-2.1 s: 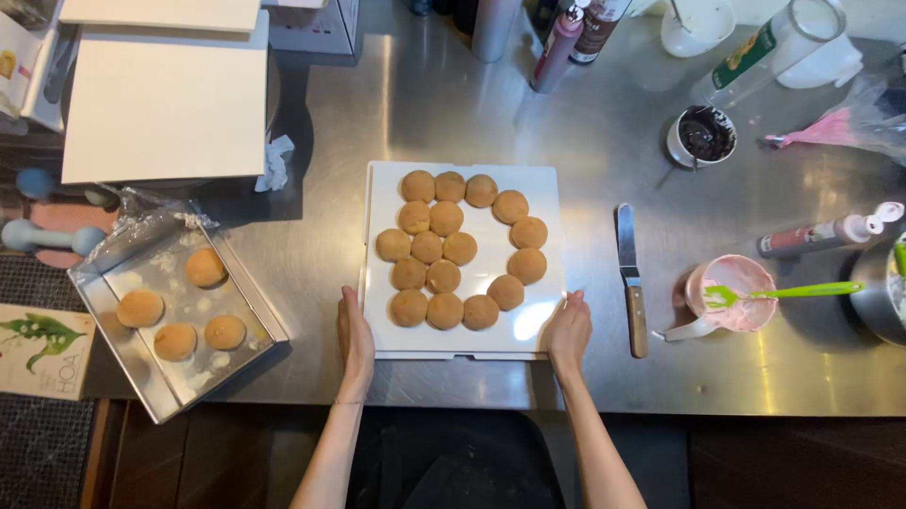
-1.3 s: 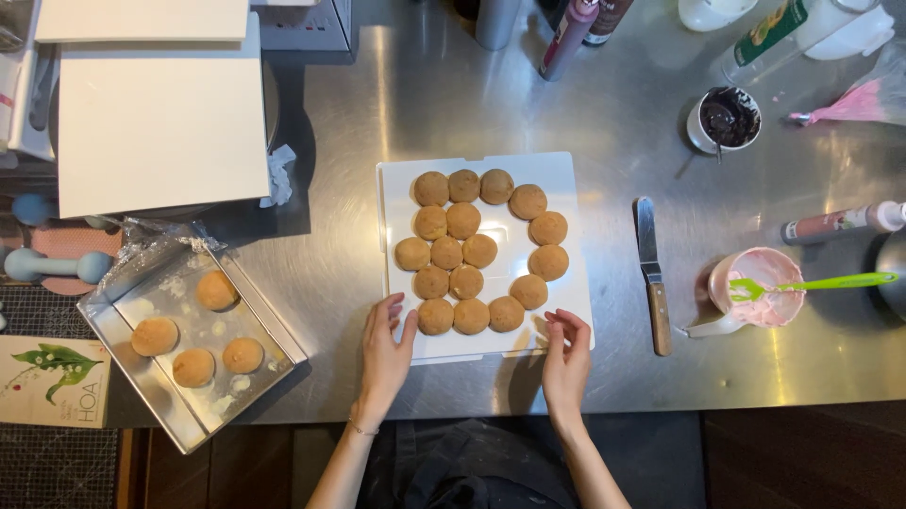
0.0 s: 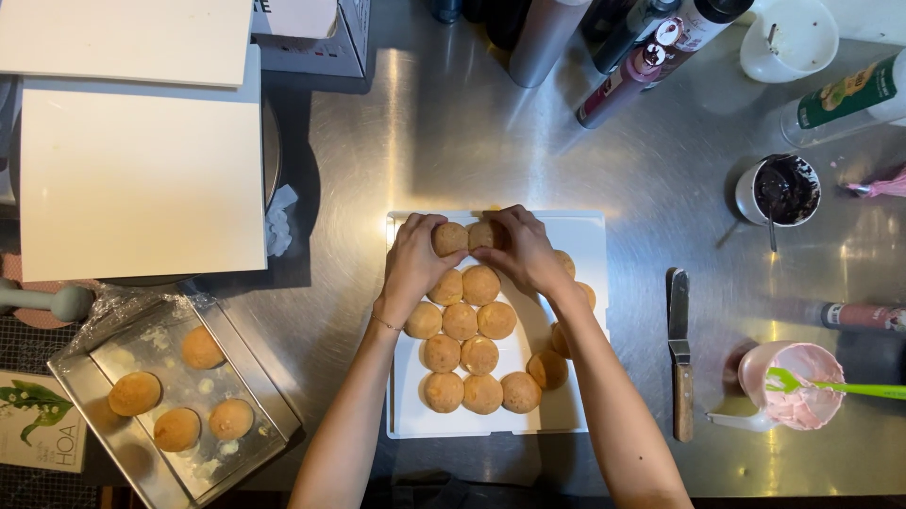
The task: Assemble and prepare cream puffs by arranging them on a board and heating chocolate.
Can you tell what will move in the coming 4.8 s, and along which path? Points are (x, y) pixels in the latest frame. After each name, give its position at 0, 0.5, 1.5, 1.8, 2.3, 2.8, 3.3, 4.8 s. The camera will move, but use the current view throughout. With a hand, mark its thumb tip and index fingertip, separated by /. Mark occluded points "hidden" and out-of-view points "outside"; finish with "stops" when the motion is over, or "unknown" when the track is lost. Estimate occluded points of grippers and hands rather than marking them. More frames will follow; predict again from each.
left hand: (466, 256)/(441, 222) (494, 265)/(490, 221) (462, 297)/(437, 261) (466, 294)/(436, 263) (467, 292)/(434, 262) (475, 336)/(453, 303) (478, 328)/(447, 310) (430, 338)/(425, 295)
right hand: (477, 255)/(488, 214) (510, 269)/(523, 225) (473, 298)/(497, 265) (473, 296)/(501, 270) (475, 293)/(499, 264) (501, 349)/(507, 294) (503, 340)/(504, 306) (501, 351)/(512, 329)

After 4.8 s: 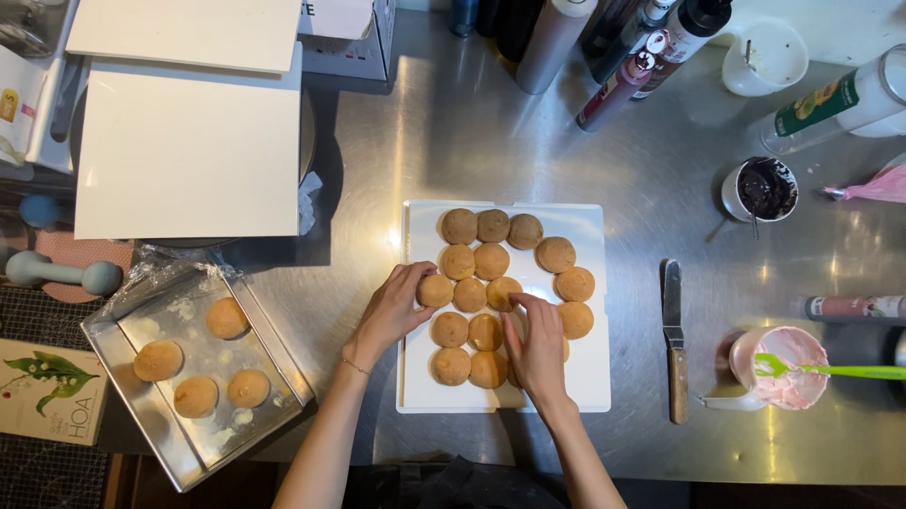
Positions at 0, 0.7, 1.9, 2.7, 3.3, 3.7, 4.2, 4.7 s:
round cream puff: (557, 344) (557, 344) (557, 344) (557, 344) (560, 332) (567, 326) stops
round cream puff: hidden hidden hidden (536, 366) (544, 356) (540, 344) stops
round cream puff: (488, 369) (488, 369) (493, 360) hidden hidden (488, 346) stops
round cream puff: (450, 365) (450, 365) (456, 357) (452, 346) stops
round cream puff: (486, 332) (490, 331) (491, 311) stops
left hand: (439, 309)/(434, 268) (469, 336)/(441, 311) (465, 375)/(443, 340) (529, 394)/(519, 346) (536, 377)/(550, 331) (549, 234)/(549, 212) (530, 241)/(544, 207) (530, 248)/(556, 200)
right hand: (505, 316)/(515, 296) (480, 342)/(505, 318) (491, 382)/(503, 345) (589, 368)/(595, 330) (565, 344)/(558, 327) (564, 264)/(581, 230) (549, 255)/(565, 223) (601, 247)/(626, 220)

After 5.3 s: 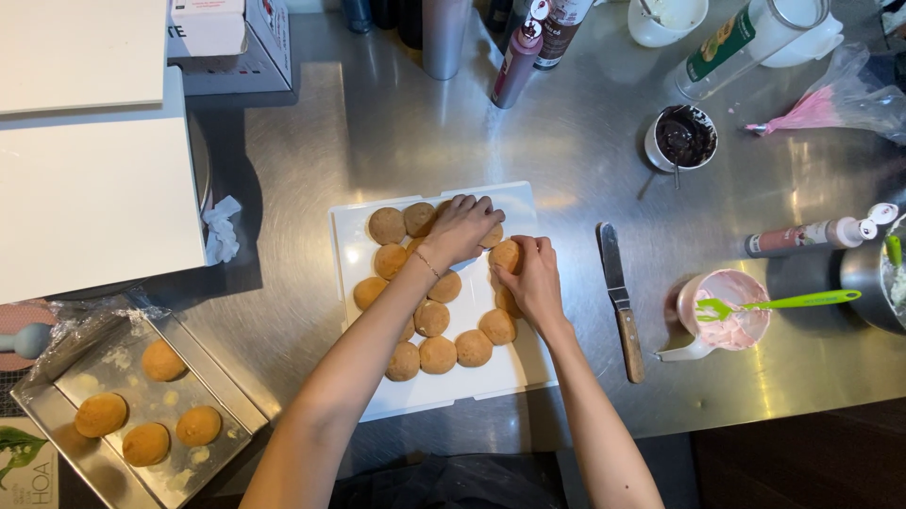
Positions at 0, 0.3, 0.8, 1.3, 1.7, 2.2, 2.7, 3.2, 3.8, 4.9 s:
round cream puff: (507, 298) (507, 298) (514, 280) stops
round cream puff: (497, 327) (497, 327) (497, 327) (503, 325) (500, 324) (494, 316) (502, 308) stops
round cream puff: (437, 355) (437, 355) (437, 355) (437, 355) (437, 355) (437, 355) (437, 355) (437, 355) (437, 355) (457, 361)
left hand: (480, 248)/(501, 217) (474, 252)/(500, 211) (500, 247)/(521, 241) (512, 351)/(500, 301) (512, 349)/(493, 301) (485, 378)/(470, 335) (480, 398)/(443, 341) (352, 379)/(348, 348) (298, 266)/(292, 239) (467, 414)/(485, 380)
right hand: (497, 268)/(515, 238) (509, 272)/(541, 234) (507, 283)/(527, 268) (536, 320)/(536, 316) (532, 335)/(529, 322) (497, 345)/(481, 315) (497, 375)/(482, 331) (494, 372)/(500, 354) (548, 334)/(549, 311) (497, 401)/(518, 376)

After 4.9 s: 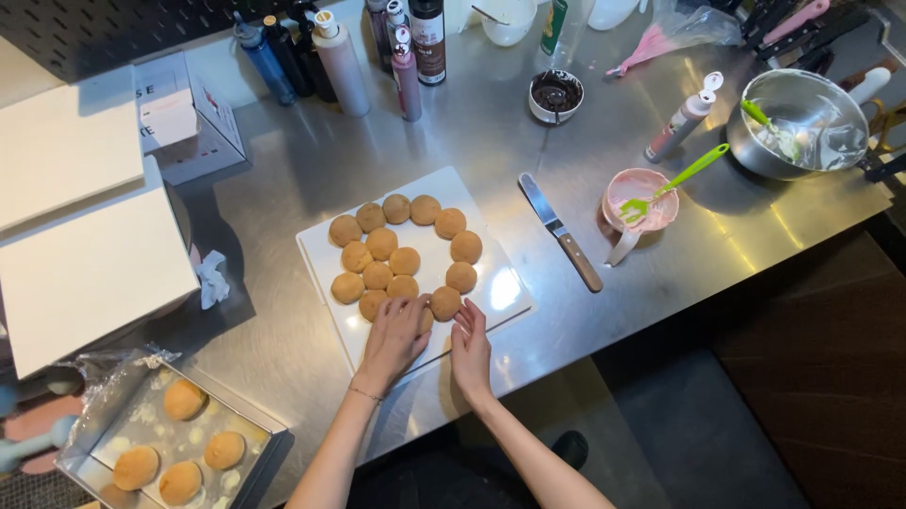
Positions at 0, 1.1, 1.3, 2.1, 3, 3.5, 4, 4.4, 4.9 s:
round cream puff: (420, 318) hidden hidden hidden (330, 258) (330, 258) hidden hidden hidden
white bowl of chocolate: (555, 96) (555, 96) (555, 96) (555, 96) (555, 96) (555, 96) (488, 93) (738, 155) outside
chocolate-coated metal spoon: (556, 115) (556, 115) (556, 115) (556, 115) (556, 115) (556, 115) (556, 115) (744, 176) outside
left hand: (429, 335)/(429, 295) outside outside outside (741, 235)/(711, 206) (486, 96)/(462, 42) (540, 57)/(491, 7) outside outside
right hand: (457, 324)/(467, 301) outside unknown

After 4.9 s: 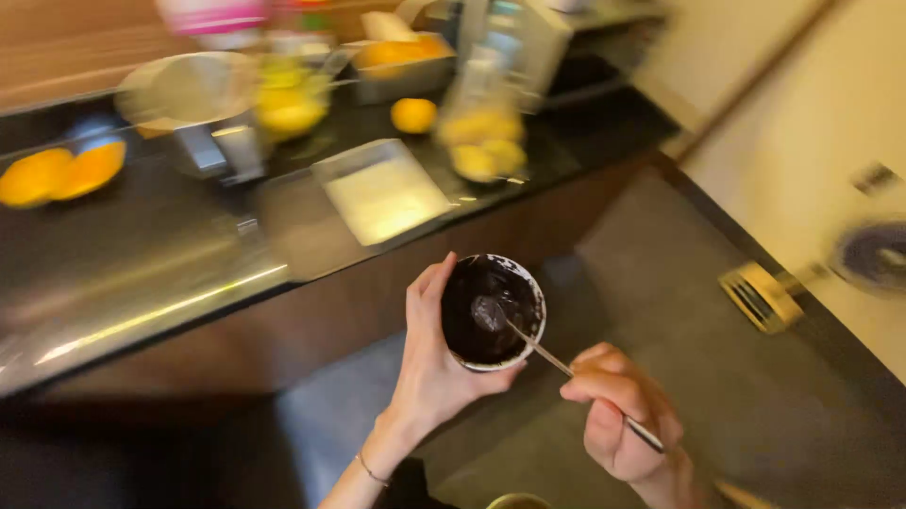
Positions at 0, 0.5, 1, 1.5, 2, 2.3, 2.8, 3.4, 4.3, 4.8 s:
white bowl of chocolate: (491, 312) (761, 144) (843, 77) (861, 34) outside (807, 8) (793, 29) hidden hidden hidden
chocolate-coated metal spoon: (559, 365) (796, 95) (850, 1) outside outside outside outside outside outside outside
microwave door: (595, 64) (595, 64) (595, 64) (561, 124) (570, 163) (599, 128) (599, 128) (599, 128) (705, 26) outside
left hand: (513, 363)/(441, 256) (804, 149)/(752, 72) (655, 107)/(689, 104) (627, 149)/(649, 132) (631, 227)/(640, 225) (739, 118)/(727, 115) (779, 55)/(759, 60) (570, 83)/(557, 79) (722, 41)/(704, 65) (635, 102)/(653, 100)
right hand: (589, 381)/(573, 371) (798, 182)/(781, 167) (828, 72)/(835, 51) (861, 24)/(843, 16) outside (801, 2)/outside (809, 12)/(784, 11) (838, 4)/(813, 10) outside outside

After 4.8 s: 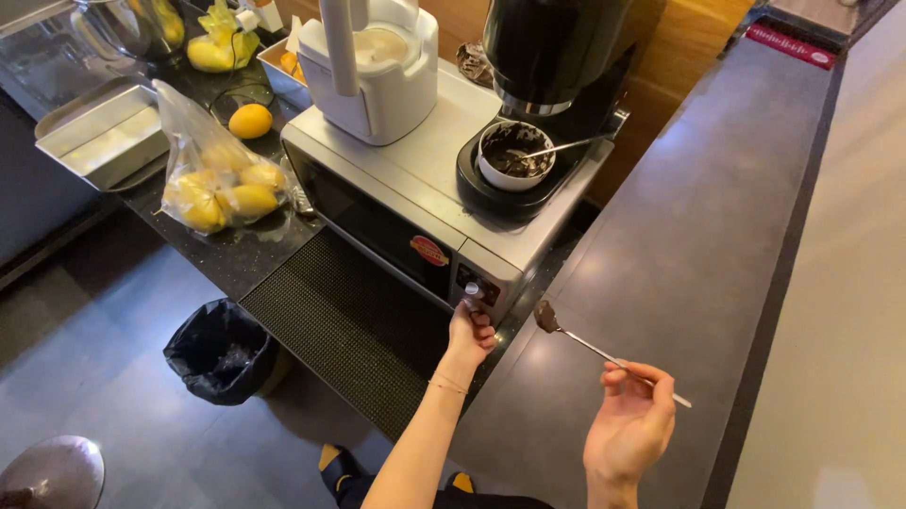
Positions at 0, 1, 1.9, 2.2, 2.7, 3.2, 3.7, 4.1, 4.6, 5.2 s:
chocolate-coated metal spoon: (606, 356) (504, 206) (504, 202) (503, 199) (500, 196) stops
left hand: (465, 300)/(477, 316) (441, 167)/(437, 186) (442, 167)/(440, 183) (442, 166)/(439, 181) stops
right hand: (669, 380)/(634, 368) (549, 212)/(526, 210) (543, 207)/(521, 205) (542, 205)/(520, 203) (539, 204)/(517, 201) stops

